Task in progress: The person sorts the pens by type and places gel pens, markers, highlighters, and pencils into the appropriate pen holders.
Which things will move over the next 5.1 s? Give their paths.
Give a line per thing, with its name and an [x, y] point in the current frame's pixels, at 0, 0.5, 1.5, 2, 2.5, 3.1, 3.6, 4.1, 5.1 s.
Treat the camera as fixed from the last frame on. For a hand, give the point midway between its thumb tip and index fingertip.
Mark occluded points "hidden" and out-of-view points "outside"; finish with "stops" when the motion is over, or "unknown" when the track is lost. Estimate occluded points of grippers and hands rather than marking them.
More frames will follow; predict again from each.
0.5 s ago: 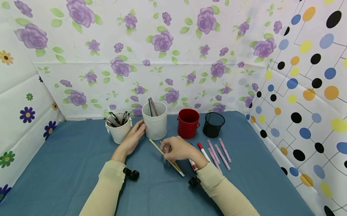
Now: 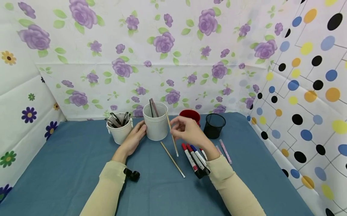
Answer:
wooden pencil: [172, 134] [172, 100] [160, 93] [159, 101] [160, 104] [157, 108] stops
right hand: [168, 128] [170, 98] [158, 91] [158, 99] [158, 101] [159, 102] [163, 107] [166, 119] [165, 140]

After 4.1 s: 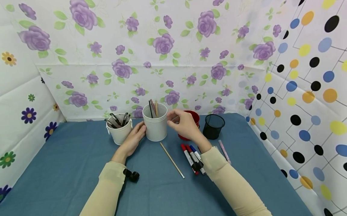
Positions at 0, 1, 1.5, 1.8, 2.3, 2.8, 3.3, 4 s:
right hand: [166, 119] [165, 140] [165, 145] [167, 147] [168, 152] [166, 156] [166, 157] [167, 159]

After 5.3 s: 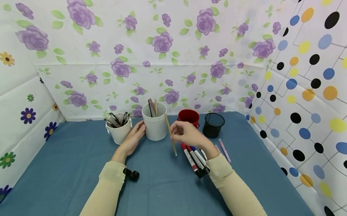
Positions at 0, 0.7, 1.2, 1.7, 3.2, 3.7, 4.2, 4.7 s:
wooden pencil: [171, 134] [168, 98] [161, 89] [156, 96] [149, 109] stops
right hand: [168, 135] [166, 100] [159, 90] [154, 95] [156, 103] [162, 105] [175, 112] [186, 118]

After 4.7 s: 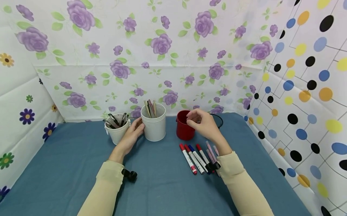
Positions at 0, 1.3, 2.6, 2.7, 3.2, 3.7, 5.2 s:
left hand: [142, 120] [140, 111] [164, 117] [166, 119] [174, 123] [176, 121] [177, 122]
right hand: [185, 119] [195, 121] [201, 126] [201, 127] [201, 128] [200, 129] [198, 130]

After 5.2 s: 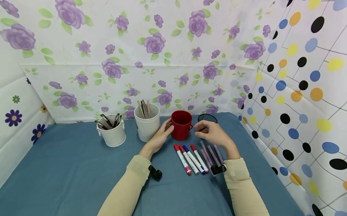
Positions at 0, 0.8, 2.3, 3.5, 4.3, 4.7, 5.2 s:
white marker with red cap: [182, 160] [182, 160] [182, 162] [200, 132] [198, 103] [193, 101] [189, 106]
right hand: [192, 130] [186, 136] [178, 159] [197, 133] [195, 104] [190, 103] [186, 107]

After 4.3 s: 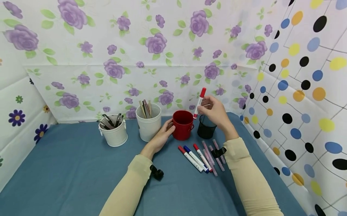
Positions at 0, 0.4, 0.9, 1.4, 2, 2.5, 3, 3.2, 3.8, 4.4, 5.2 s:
white marker with red cap: [200, 103] [194, 101] [190, 105] [188, 107] [188, 110] [181, 120] stops
right hand: [196, 104] [191, 103] [188, 106] [186, 109] [186, 110] [187, 110] [190, 120] [189, 128] [188, 140] [186, 148] [184, 153]

